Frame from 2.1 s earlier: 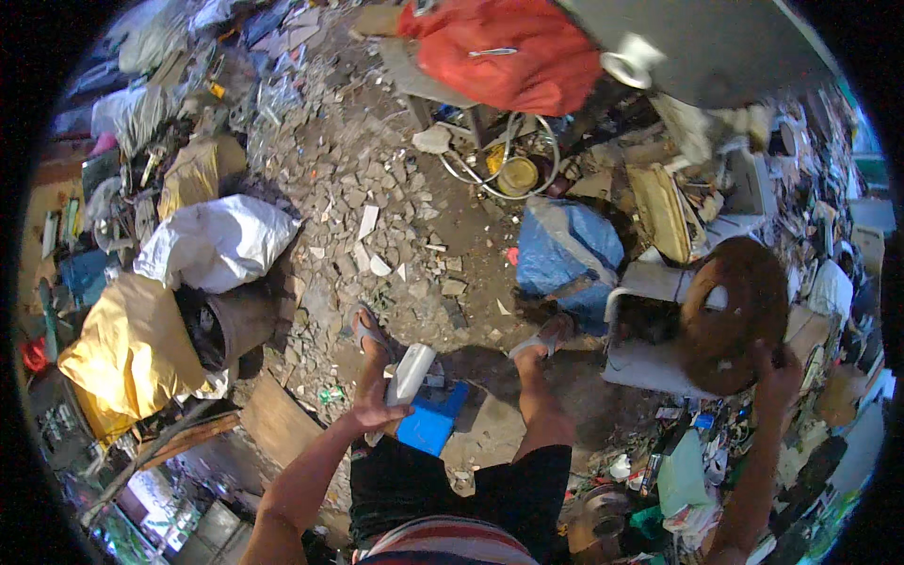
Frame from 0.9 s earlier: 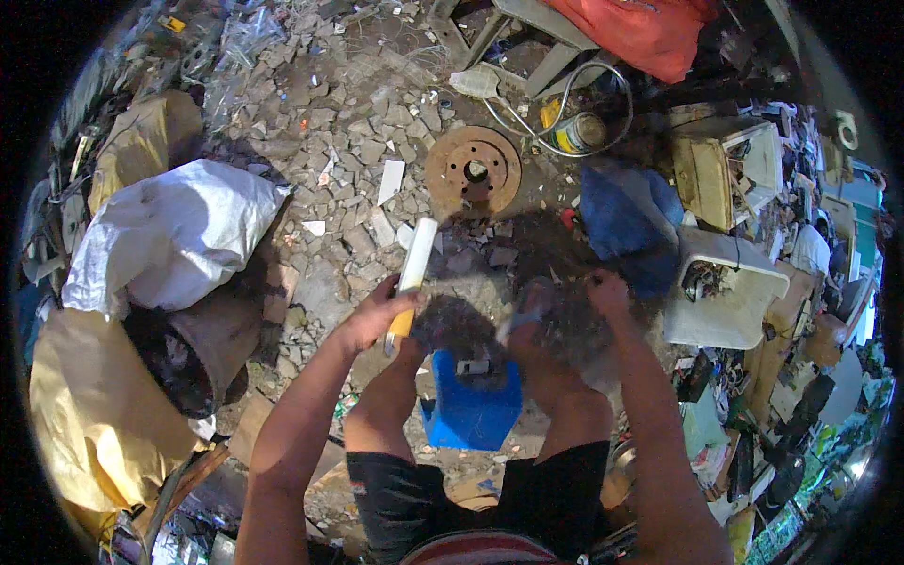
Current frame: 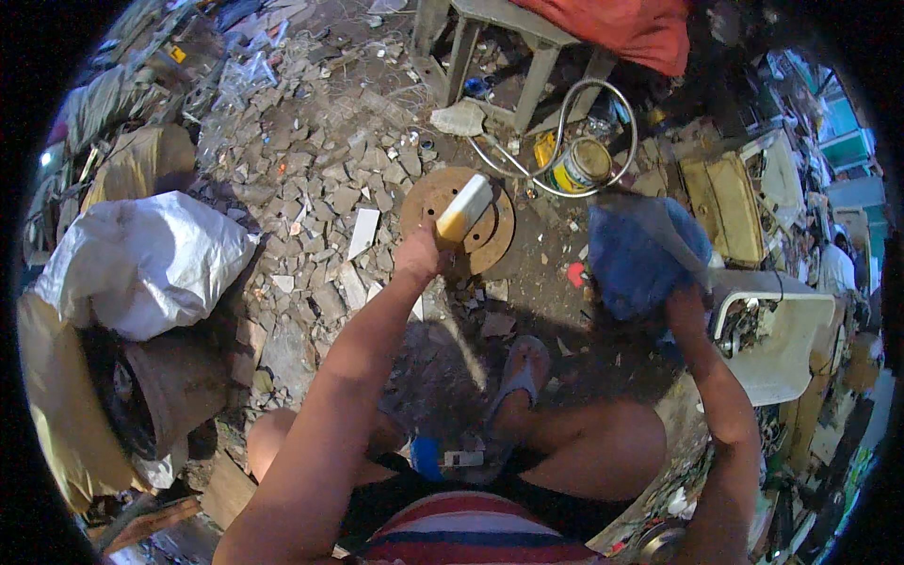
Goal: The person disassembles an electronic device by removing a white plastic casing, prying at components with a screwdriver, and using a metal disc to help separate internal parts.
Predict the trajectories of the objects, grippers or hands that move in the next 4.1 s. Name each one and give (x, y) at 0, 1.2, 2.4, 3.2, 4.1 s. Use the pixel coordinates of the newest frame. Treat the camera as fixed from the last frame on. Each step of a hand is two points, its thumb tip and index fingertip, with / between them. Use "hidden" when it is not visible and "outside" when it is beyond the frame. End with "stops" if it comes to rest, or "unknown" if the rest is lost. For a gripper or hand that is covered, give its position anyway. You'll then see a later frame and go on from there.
white electronic device with metal plate: (460, 212) (447, 232) (459, 212) (449, 213) (448, 222)
orange and white plastic cover: (460, 212) (449, 231) (459, 212) (449, 213) (449, 217)
rusty hammer: hidden (496, 288) (520, 253) (522, 252) (511, 268)
left hand: (448, 247)/(432, 225) (424, 256)/(422, 244) (418, 232)/(419, 223) (426, 243)/(415, 225) (420, 249)/(416, 232)
right hand: (671, 315)/(669, 302) (498, 343)/(517, 323) (511, 271)/(523, 260) (517, 276)/(527, 269) (511, 292)/(520, 283)

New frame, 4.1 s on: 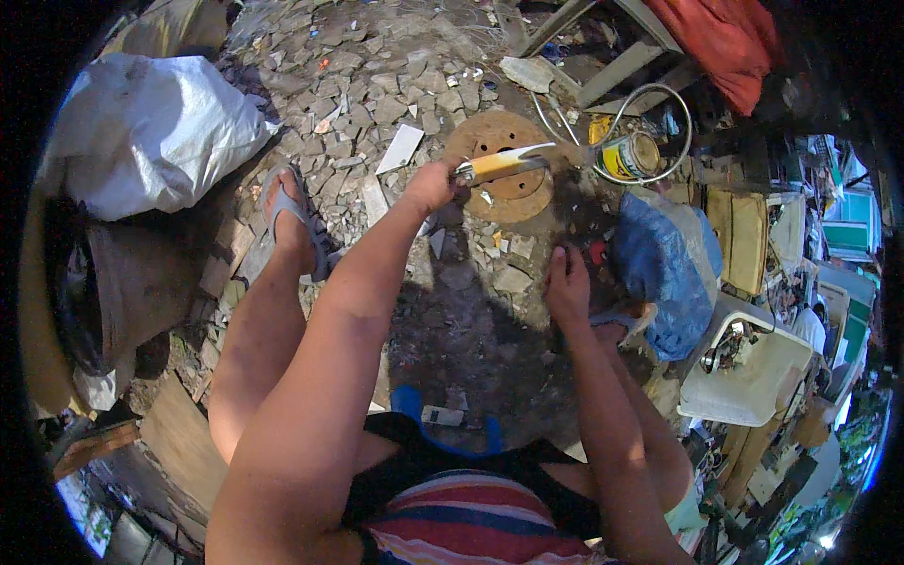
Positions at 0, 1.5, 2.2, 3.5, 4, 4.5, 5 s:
white electronic device with metal plate: (501, 164) (504, 164) (511, 164) (504, 165) (511, 155) (520, 154) (614, 367)
orange and white plastic cover: (504, 160) (505, 163) (512, 161) (507, 163) (513, 152) (529, 139) (746, 238)
rusty hammer: (559, 226) (636, 197) (580, 226) (547, 231) (578, 236) (540, 310) hidden
left hand: (464, 182)/(463, 164) (452, 176)/(453, 173) (458, 178)/(458, 177) (453, 181)/(452, 179) (463, 180)/(458, 169) (499, 176)/(500, 180) (552, 414)/(554, 386)
right hand: (558, 249)/(560, 244) (620, 231)/(610, 227) (559, 249)/(568, 239) (544, 256)/(553, 251) (555, 254)/(568, 245) (545, 240)/(546, 241) (794, 270)/(761, 209)

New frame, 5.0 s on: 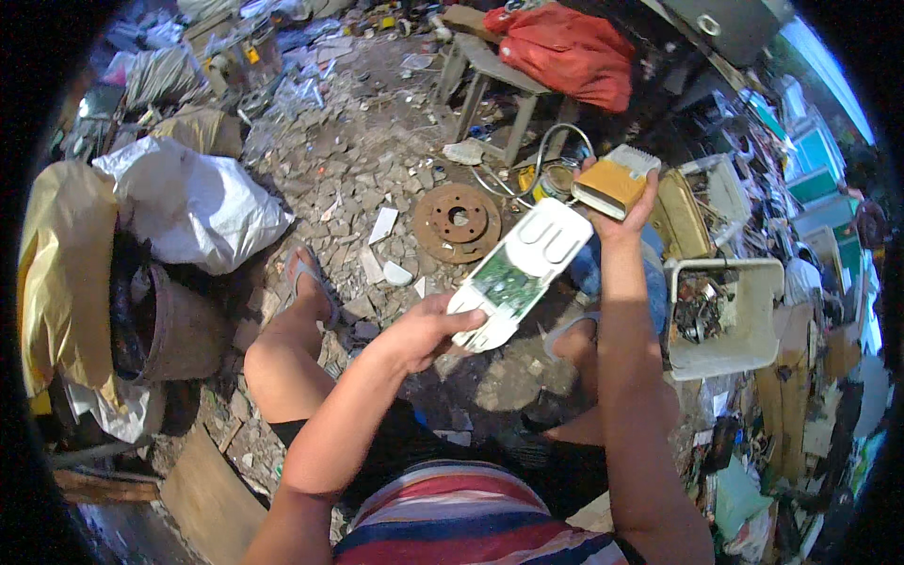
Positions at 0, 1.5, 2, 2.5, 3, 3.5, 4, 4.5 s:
white electronic device with metal plate: (520, 275) (438, 228) (439, 225) (404, 253) (394, 284) (377, 269) (429, 224) (419, 218)
orange and white plastic cover: (616, 181) (544, 259) (534, 262) (523, 265) stops
left hand: (484, 314)/(490, 309) (433, 269)/(439, 264) (434, 283)/(438, 269) (400, 257)/(412, 219) (340, 261)/(419, 233) (316, 257)/(378, 230) (379, 188)/(438, 195) (357, 185)/(437, 174)
right hand: (657, 174)/(610, 153) (557, 260)/(545, 253) (467, 227)/(454, 208) (417, 307)/(419, 256) (435, 295)/(436, 254) (634, 145)/(637, 134) (762, 96)/(753, 110) (782, 88)/(774, 89)

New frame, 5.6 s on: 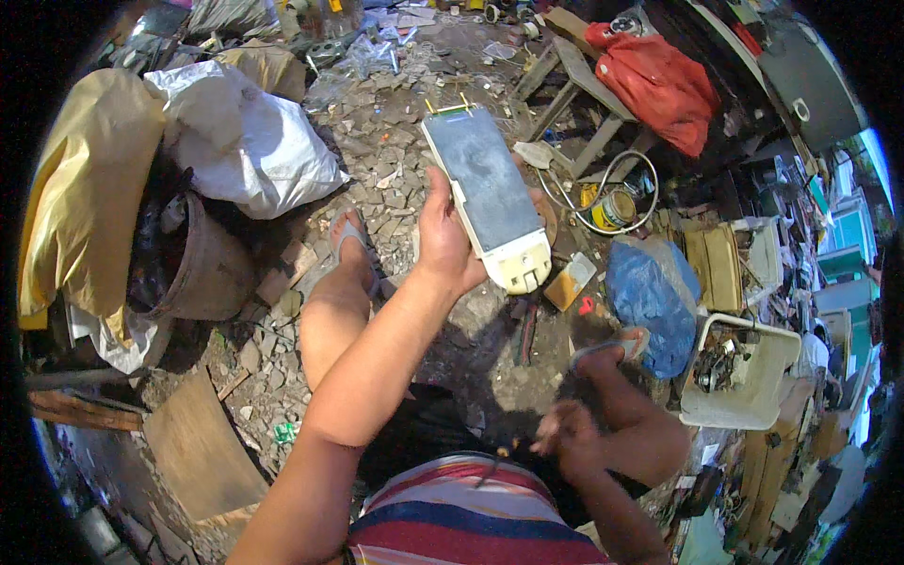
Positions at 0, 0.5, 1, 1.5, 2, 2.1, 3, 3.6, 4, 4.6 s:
white electronic device with metal plate: (486, 198) (445, 204) (397, 175) (422, 162) (469, 182) (465, 183) (467, 190) (454, 187) (490, 215) (523, 243)
black and orange screwdriver: hidden hidden hidden (588, 252) (571, 348) (568, 348) (586, 334) (602, 303) (638, 255) (649, 189)
left hand: (428, 164)/(515, 159) (372, 154)/(457, 141) (340, 156)/(423, 138) (366, 143)/(443, 129) (411, 155)/(485, 150) (406, 154)/(485, 151) (418, 154)/(487, 157) (401, 156)/(476, 153) (445, 170)/(512, 183) (493, 179)/(553, 205)
right hand: (553, 419)/(552, 402) (530, 341)/(522, 318) (466, 336)/(460, 330) (616, 282)/(614, 257) (617, 402)/(609, 367) (614, 400)/(608, 366) (662, 417)/(631, 360) (655, 363)/(658, 321) (629, 293)/(666, 146) (638, 266)/(644, 132)

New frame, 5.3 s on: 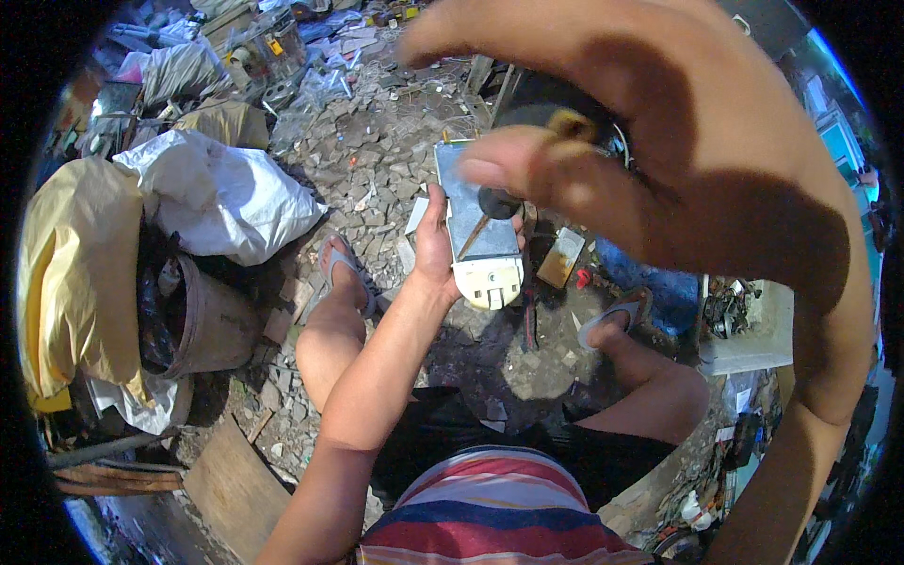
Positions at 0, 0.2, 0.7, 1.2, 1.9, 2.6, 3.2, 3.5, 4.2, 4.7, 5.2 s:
white electronic device with metal plate: (479, 223) (480, 221) (479, 219) (464, 208) (473, 221) (403, 187) (410, 183) (428, 190) (445, 214) (445, 215) (438, 210)
black and orange screwdriver: (506, 191) (534, 188) (551, 195) (659, 138) (520, 251) (586, 296) (587, 292) (582, 298) (579, 186) (601, 214) (592, 193)
left hand: (423, 182)/(500, 186) (425, 180)/(499, 184) (427, 181)/(504, 190) (413, 181)/(484, 183) (438, 199)/(486, 205) (334, 188)/(428, 151) (354, 199)/(432, 161) (378, 207)/(450, 172) (388, 195)/(470, 184) (389, 194)/(472, 183) (377, 191)/(460, 173)
right hand: (556, 195)/(512, 87) (567, 198)/(523, 95) (597, 191)/(552, 109) (652, 225)/(658, 190) (509, 273)/(514, 267) (630, 342)/(626, 298) (630, 338)/(621, 294) (630, 332)/(612, 298) (636, 172)/(625, 92) (672, 219)/(689, 175) (685, 212)/(643, 104)

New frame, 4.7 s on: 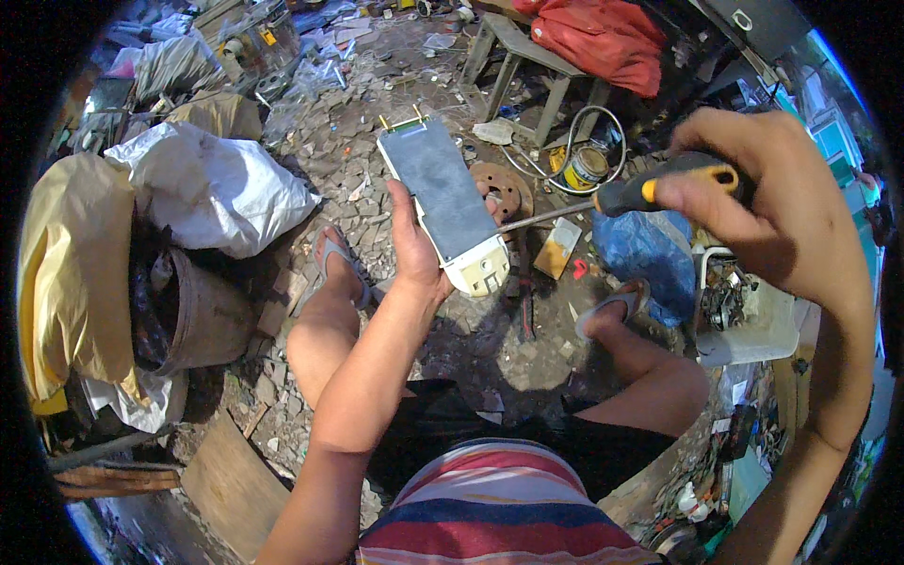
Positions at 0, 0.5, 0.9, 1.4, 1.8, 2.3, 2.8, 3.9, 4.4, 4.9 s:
white electronic device with metal plate: (441, 203) (433, 198) (431, 198) (432, 198) (433, 199) (422, 196) (470, 208) (467, 229) (468, 243) (467, 240)
black and orange screwdriver: (605, 201) (600, 176) (597, 181) (596, 166) (595, 165) (644, 135) (553, 245) (610, 243) (578, 287) (584, 292)
left hand: (383, 182)/(468, 171) (371, 179)/(456, 160) (368, 180)/(455, 162) (371, 179)/(457, 165) (371, 179)/(457, 163) (361, 181)/(446, 160) (422, 199)/(490, 187) (391, 176)/(487, 169) (392, 179)/(489, 182) (399, 176)/(489, 183)
right hand: (678, 206)/(694, 162) (695, 198)/(652, 88) (692, 177)/(642, 52) (698, 182)/(656, 70) (694, 162)/(661, 53) (733, 176)/(732, 143) (528, 248)/(532, 249) (625, 310)/(629, 248) (624, 340)/(619, 294) (644, 338)/(621, 300)

